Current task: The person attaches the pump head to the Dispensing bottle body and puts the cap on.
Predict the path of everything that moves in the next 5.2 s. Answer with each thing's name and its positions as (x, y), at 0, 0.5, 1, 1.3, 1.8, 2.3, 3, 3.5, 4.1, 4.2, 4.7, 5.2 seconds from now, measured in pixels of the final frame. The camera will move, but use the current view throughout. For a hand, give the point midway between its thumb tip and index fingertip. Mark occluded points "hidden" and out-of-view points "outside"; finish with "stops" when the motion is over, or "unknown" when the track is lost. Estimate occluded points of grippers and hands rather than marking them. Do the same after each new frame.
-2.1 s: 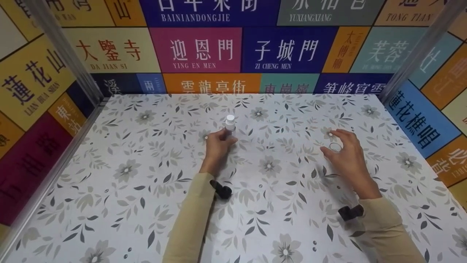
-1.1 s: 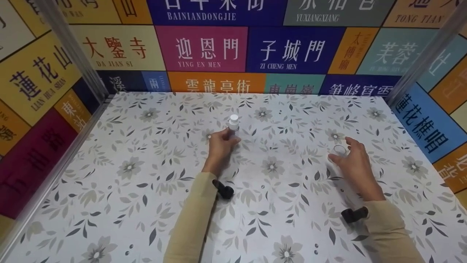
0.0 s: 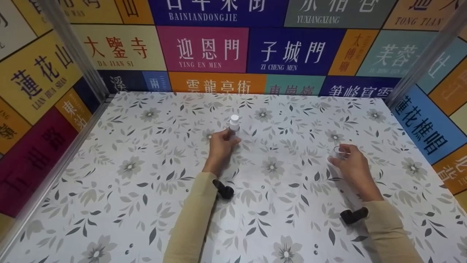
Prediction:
clear plastic cap: (339, 153) (338, 153) (338, 152) (338, 152) (338, 150) (337, 146) (332, 140) (323, 134) (306, 126) (302, 124) (290, 120) (276, 120)
right hand: (339, 148) (340, 151) (339, 150) (339, 149) (339, 144) (338, 140) (330, 133) (325, 129) (315, 122) (313, 121) (299, 117) (284, 115)

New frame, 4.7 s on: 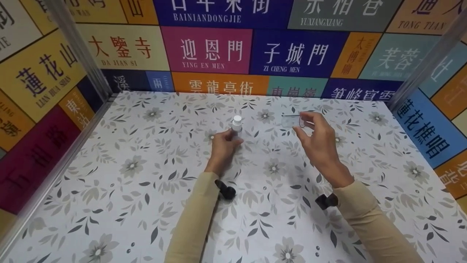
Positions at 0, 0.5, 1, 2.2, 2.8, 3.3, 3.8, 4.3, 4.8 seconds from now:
clear plastic cap: (293, 121) (279, 121) (271, 117) (249, 112) (241, 111) (238, 115) (238, 121) stops
right hand: (302, 118) (287, 116) (279, 112) (255, 106) (246, 105) (243, 107) (241, 112) (240, 117) (241, 116)

